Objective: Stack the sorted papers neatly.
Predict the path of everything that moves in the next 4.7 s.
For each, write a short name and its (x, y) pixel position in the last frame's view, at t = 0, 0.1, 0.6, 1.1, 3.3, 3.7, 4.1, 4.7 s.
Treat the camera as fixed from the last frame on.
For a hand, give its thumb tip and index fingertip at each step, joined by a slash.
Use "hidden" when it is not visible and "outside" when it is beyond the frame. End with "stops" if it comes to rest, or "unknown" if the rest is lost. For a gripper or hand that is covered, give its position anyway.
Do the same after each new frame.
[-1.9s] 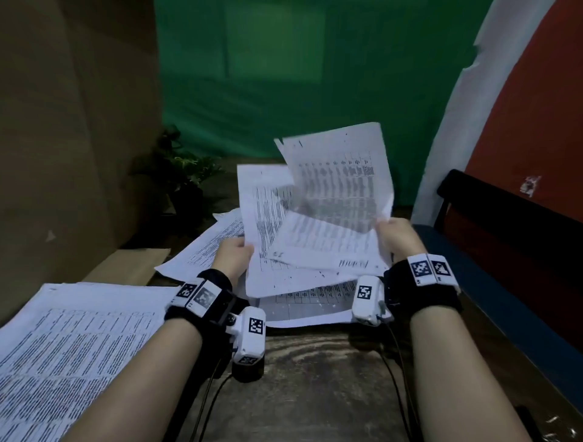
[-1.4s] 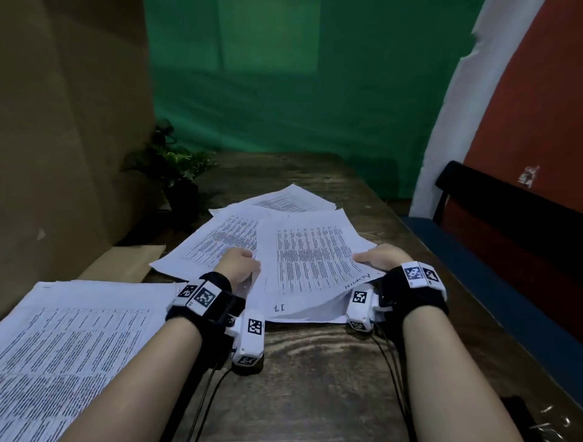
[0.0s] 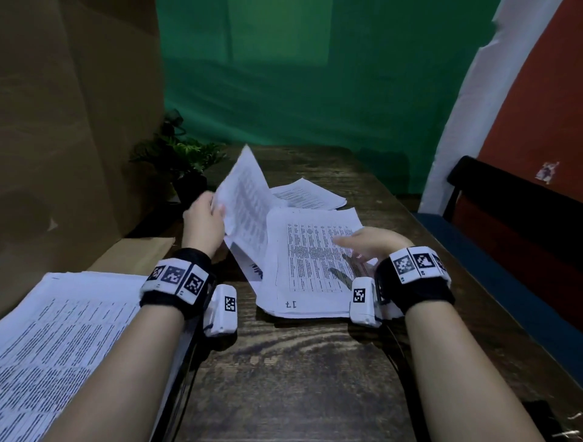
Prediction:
paper stack marked ADMIN: (310, 264) (310, 264) (310, 264) (310, 264) (310, 264) (310, 264) (322, 253) (352, 188)
loose printed sheet: (246, 205) (240, 156) (332, 199) (323, 249) hidden hidden hidden hidden
loose printed sheet marked ADMIN: (307, 195) (307, 195) (307, 195) (307, 195) (317, 135) (328, 221) (328, 248) hidden
left hand: (217, 208)/(221, 210) (212, 180)/(216, 181) (258, 219)/(255, 227) (258, 216)/(248, 228) outside (280, 210)/(263, 200) (289, 264)/(289, 268) (263, 219)/(264, 210)
right hand: (329, 238)/(347, 246) (324, 214)/(336, 229) (350, 228)/(348, 225) (351, 267)/(363, 263) (332, 195)/(327, 176) (362, 248)/(368, 250) (356, 279)/(359, 284) (404, 206)/(397, 203)

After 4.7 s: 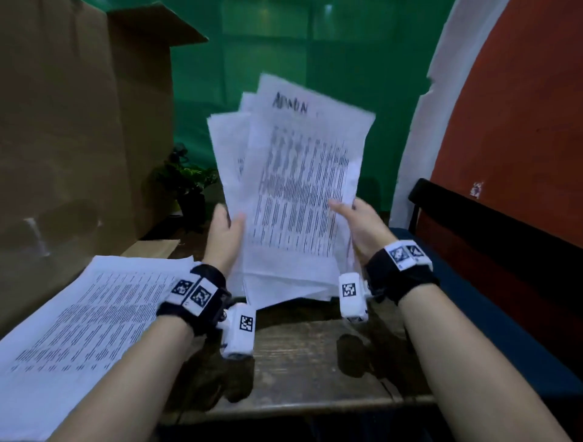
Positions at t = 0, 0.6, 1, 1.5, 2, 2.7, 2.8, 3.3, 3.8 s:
paper stack marked ADMIN: (296, 191) (289, 228) (301, 172) (296, 249) (295, 295) (278, 221) (271, 211) (288, 219) (240, 259)
left hand: (244, 209)/(245, 204) (222, 151)/(205, 141) (249, 145)/(240, 113) (238, 255)/(246, 262) (237, 287)/(254, 304) (222, 222)/(230, 228) (213, 207)/(223, 206) (240, 175)/(243, 171) (178, 212)/(167, 201)
right hand: (328, 202)/(329, 202) (324, 170)/(321, 160) (321, 153)/(326, 137) (319, 249)/(325, 253) (336, 296)/(330, 302) (329, 252)/(332, 227) (323, 232)/(336, 202) (312, 219)/(314, 201) (269, 258)/(270, 249)

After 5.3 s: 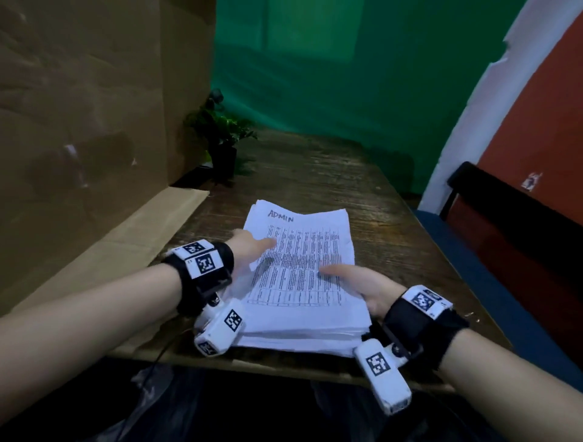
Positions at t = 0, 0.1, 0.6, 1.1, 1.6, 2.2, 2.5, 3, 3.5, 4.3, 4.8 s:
paper stack marked ADMIN: (299, 273) (301, 271) (347, 135) (356, 152) (349, 161) (312, 224) (315, 209) (308, 221) (309, 221) (306, 225) (314, 217)
left hand: (275, 233)/(238, 234) (274, 229)/(244, 235) (279, 116)/(276, 86) (319, 62)/(309, 59) (282, 189)/(281, 198) (229, 186)/(234, 175) (238, 178)/(241, 164) (234, 201)/(236, 199) (243, 206)/(240, 199) (236, 209)/(239, 200) (234, 189)/(248, 168)
right hand: (318, 271)/(310, 268) (320, 277)/(314, 260) (376, 168)/(392, 135) (396, 108)/(410, 94) (411, 131)/(416, 129) (389, 231)/(379, 208) (401, 214)/(397, 187) (385, 211)/(383, 194) (386, 220)/(387, 203) (398, 213)/(424, 180) (402, 216)/(406, 208)

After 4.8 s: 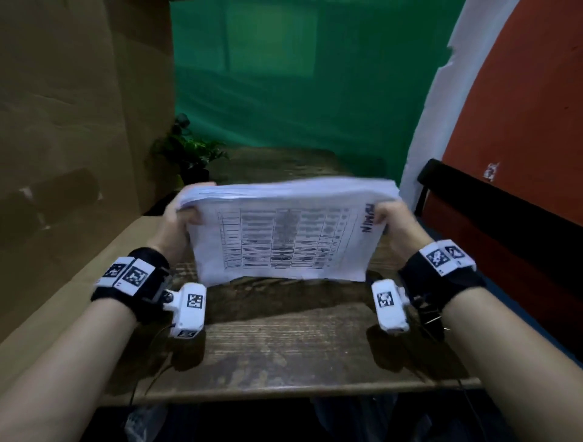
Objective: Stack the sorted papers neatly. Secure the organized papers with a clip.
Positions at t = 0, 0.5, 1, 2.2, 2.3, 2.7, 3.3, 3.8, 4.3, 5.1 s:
paper stack marked ADMIN: (287, 232) (293, 235) (290, 227) (280, 273) (286, 275) (336, 296) (333, 315) (334, 315) (342, 322) (346, 320)
black binder clip: (434, 326) (434, 326) (434, 326) (444, 327) (439, 325) (378, 193) (332, 199) (343, 223) (322, 221) (301, 230)
left hand: (203, 214)/(215, 191) (228, 218)/(225, 212) (224, 208)/(224, 206) (222, 257)/(223, 257) (230, 256)/(228, 255) (282, 263)/(284, 262) (289, 244)/(291, 243) (297, 239)/(296, 244) (293, 246)/(293, 243) (300, 234)/(300, 238)
right hand: (371, 221)/(374, 213) (352, 221)/(351, 210) (351, 215)/(349, 207) (419, 302)/(449, 306) (429, 314)/(449, 315) (388, 183)/(385, 188) (335, 209)/(334, 207) (350, 222)/(346, 219) (331, 215)/(325, 218) (296, 209)/(297, 217)

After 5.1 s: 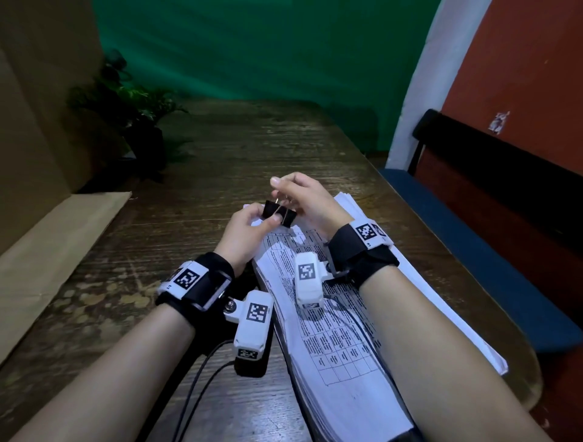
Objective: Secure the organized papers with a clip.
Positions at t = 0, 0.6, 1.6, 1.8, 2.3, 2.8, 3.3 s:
paper stack marked ADMIN: (342, 324) (340, 323) (363, 286) (378, 289) (356, 264) (331, 270) (330, 261)
black binder clip: (279, 213) (296, 209) (371, 110) (399, 80) (432, 2) outside (375, 17)
left hand: (279, 214)/(279, 219) (281, 206)/(281, 214) (315, 144)/(316, 125) (332, 123)/(338, 96) (328, 65)/(335, 23) (325, 53)/(339, 4) (297, 23)/outside
right hand: (273, 181)/(274, 192) (295, 184)/(299, 198) (405, 32)/(420, 69) outside/(468, 11) outside outside outside

